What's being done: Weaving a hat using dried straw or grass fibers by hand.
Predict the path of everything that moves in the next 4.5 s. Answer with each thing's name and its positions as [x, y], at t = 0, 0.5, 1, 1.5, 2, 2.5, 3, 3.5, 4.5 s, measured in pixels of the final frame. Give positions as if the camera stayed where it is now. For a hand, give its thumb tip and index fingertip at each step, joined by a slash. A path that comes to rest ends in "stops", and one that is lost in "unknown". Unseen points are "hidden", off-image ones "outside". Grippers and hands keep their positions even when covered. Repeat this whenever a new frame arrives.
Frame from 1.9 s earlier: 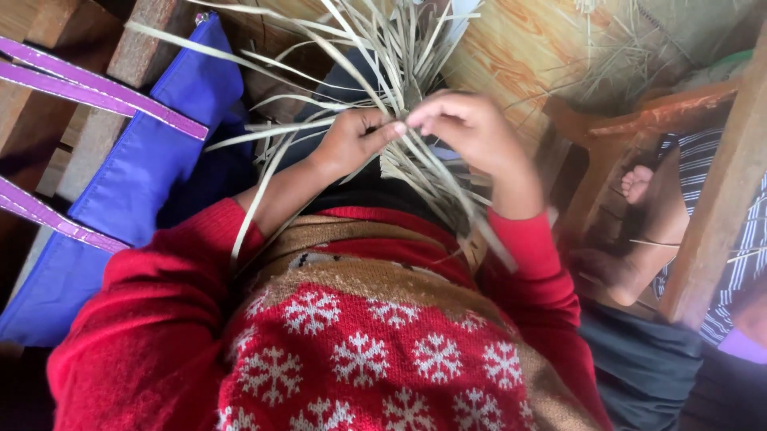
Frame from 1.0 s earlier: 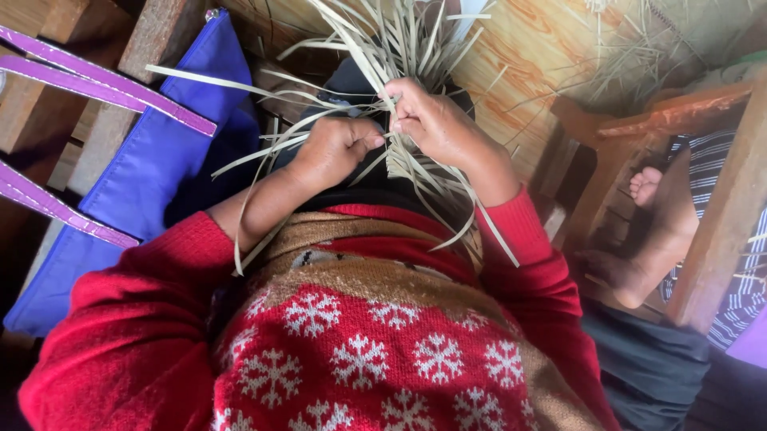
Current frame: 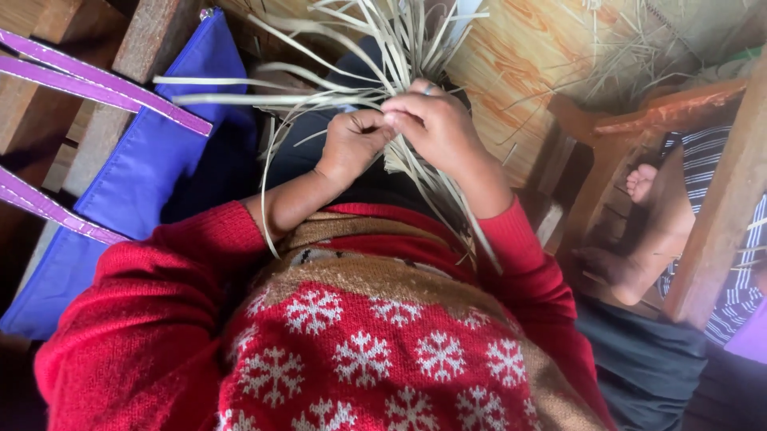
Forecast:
left hand: [399, 127]/[399, 126] [392, 123]/[397, 120] [383, 118]/[385, 130] [400, 125]/[390, 117] [416, 143]/[412, 132] [405, 139]/[405, 135] [395, 114]/[398, 122] [414, 132]/[390, 121] [389, 125]/[394, 125]
right hand: [388, 115]/[385, 111] [401, 146]/[408, 139] [449, 185]/[443, 188] [420, 107]/[410, 105] [422, 100]/[415, 100] [419, 105]/[425, 114] [411, 114]/[399, 117] [409, 107]/[411, 99] [313, 224]/[319, 224]

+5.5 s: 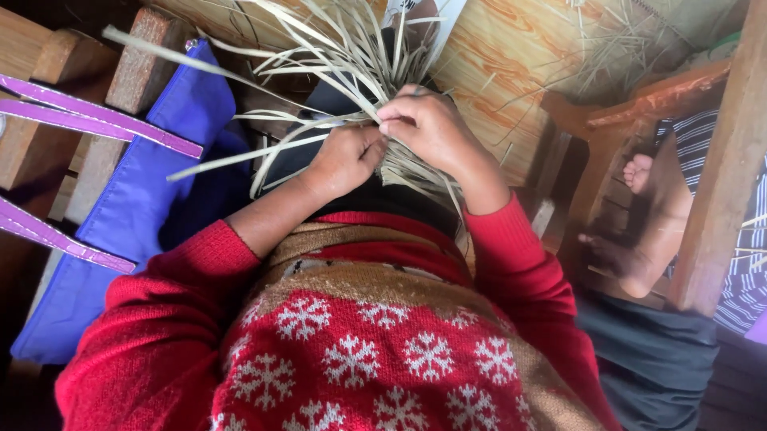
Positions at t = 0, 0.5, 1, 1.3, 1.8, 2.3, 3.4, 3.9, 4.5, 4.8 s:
partly woven straw hat with loose strands: [401, 127] [394, 125] [399, 128] [394, 128] [389, 128] [382, 127] [387, 130] [390, 132] [390, 132] [397, 127]
left hand: [384, 142]/[380, 153] [380, 141]/[377, 154] [381, 135]/[381, 146] [385, 140]/[380, 149] [371, 131]/[362, 143] [365, 130]/[373, 141] [372, 130]/[362, 152] [383, 142]/[355, 163] [372, 127]/[373, 139] [384, 127]/[383, 133]
right hand: [384, 128]/[378, 125] [392, 170]/[404, 166] [393, 140]/[397, 140] [372, 143]/[381, 137] [363, 114]/[366, 116] [394, 118]/[395, 119] [380, 112]/[385, 115] [358, 106]/[362, 108] [487, 134]/[444, 140] [374, 167]/[395, 153]

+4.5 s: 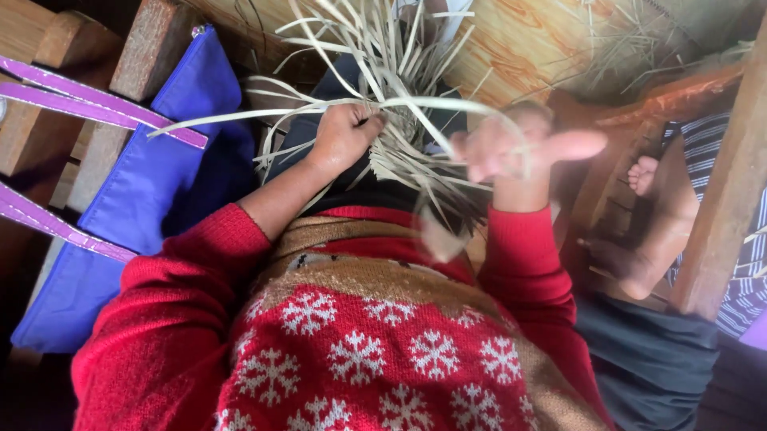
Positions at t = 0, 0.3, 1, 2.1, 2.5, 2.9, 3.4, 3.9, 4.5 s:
left hand: [379, 121]/[379, 133] [392, 121]/[390, 127] [356, 107]/[356, 106] [331, 117]/[331, 115] [383, 123]/[389, 117] [385, 118]/[384, 125] [396, 132]/[393, 140] [394, 128]/[398, 125] [409, 131]/[395, 135]
right hand: [498, 131]/[454, 135] [381, 161]/[402, 147] [392, 139]/[401, 131] [388, 123]/[393, 123] [388, 106]/[387, 111] [378, 108]/[372, 112] [373, 101]/[395, 121] [414, 116]/[420, 115] [394, 106]/[391, 120]

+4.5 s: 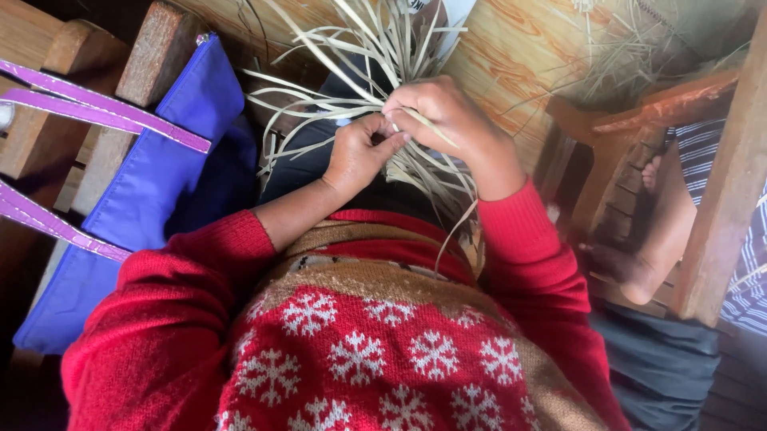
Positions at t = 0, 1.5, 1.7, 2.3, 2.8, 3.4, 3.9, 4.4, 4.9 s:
partly woven straw hat with loose strands: [405, 128] [392, 119] [392, 121] [394, 122] [397, 125] [396, 128] [372, 119] [353, 100] [352, 110]
left hand: [407, 137]/[393, 141] [381, 122]/[381, 130] [381, 124]/[379, 131] [369, 112]/[377, 125] [377, 111]/[385, 126] [393, 150]/[395, 131] [339, 151]/[348, 119] [319, 123]/[321, 81] [341, 156]/[326, 92]
right hand: [391, 112]/[389, 125] [395, 176]/[383, 183] [429, 174]/[414, 185] [402, 168]/[406, 158] [394, 165]/[403, 157] [366, 190]/[375, 178] [357, 214]/[355, 178] [359, 212]/[363, 172] [329, 213]/[328, 184]

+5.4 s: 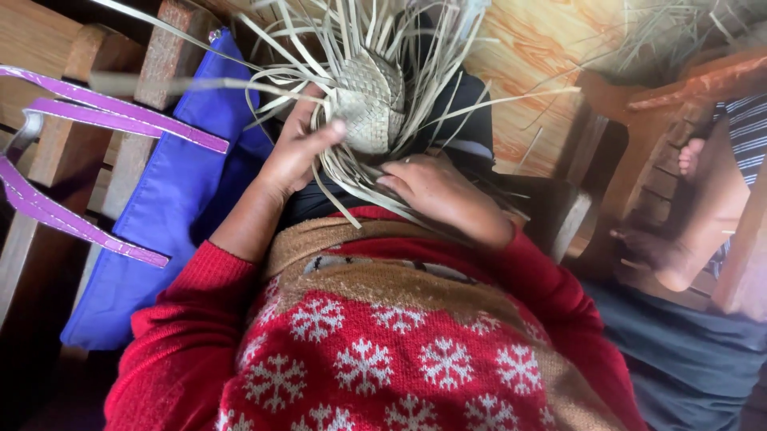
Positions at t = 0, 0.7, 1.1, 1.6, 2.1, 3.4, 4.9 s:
partly woven straw hat with loose strands: [367, 105] [404, 114] [407, 110] [390, 116] [390, 114] [423, 82] [403, 122]
left hand: [339, 128]/[322, 84] [373, 101]/[384, 95] [370, 102]/[381, 97] [365, 143]/[378, 101] [355, 146]/[381, 114] [414, 84]/[414, 67] [368, 89]/[381, 99]
right hand: [385, 182]/[383, 176] [401, 188]/[392, 191] [407, 191]/[392, 167] [394, 192]/[379, 182] [406, 190]/[377, 182] [440, 148]/[453, 102] [547, 75]/[465, 82]

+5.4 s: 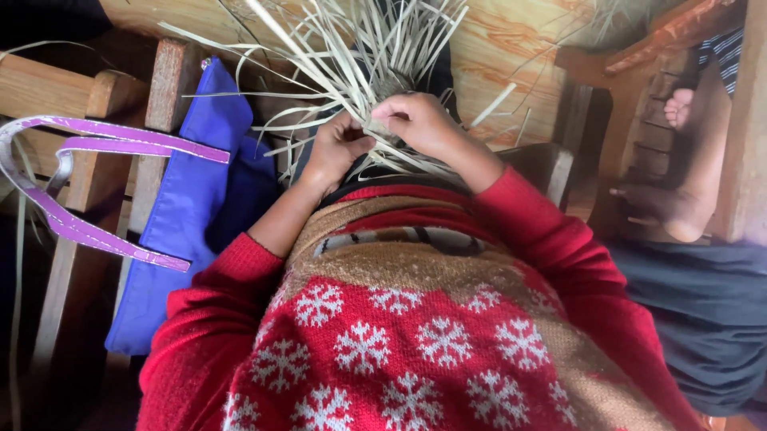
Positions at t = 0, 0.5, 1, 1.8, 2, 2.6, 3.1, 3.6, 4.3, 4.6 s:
left hand: [379, 141]/[373, 125] [364, 128]/[359, 119] [361, 126]/[356, 124] [363, 124]/[358, 128] [346, 114]/[352, 123] [340, 124]/[346, 123] [356, 131]/[353, 124] [360, 116]/[356, 119] [358, 119]/[357, 111] [352, 118]/[346, 112]
right hand: [382, 120]/[370, 116] [383, 116]/[364, 116] [376, 118]/[361, 114] [360, 127]/[360, 118] [362, 121]/[363, 119] [380, 108]/[377, 104] [355, 116]/[346, 91] [380, 113]/[371, 109] [355, 122]/[353, 110] [388, 108]/[388, 100]

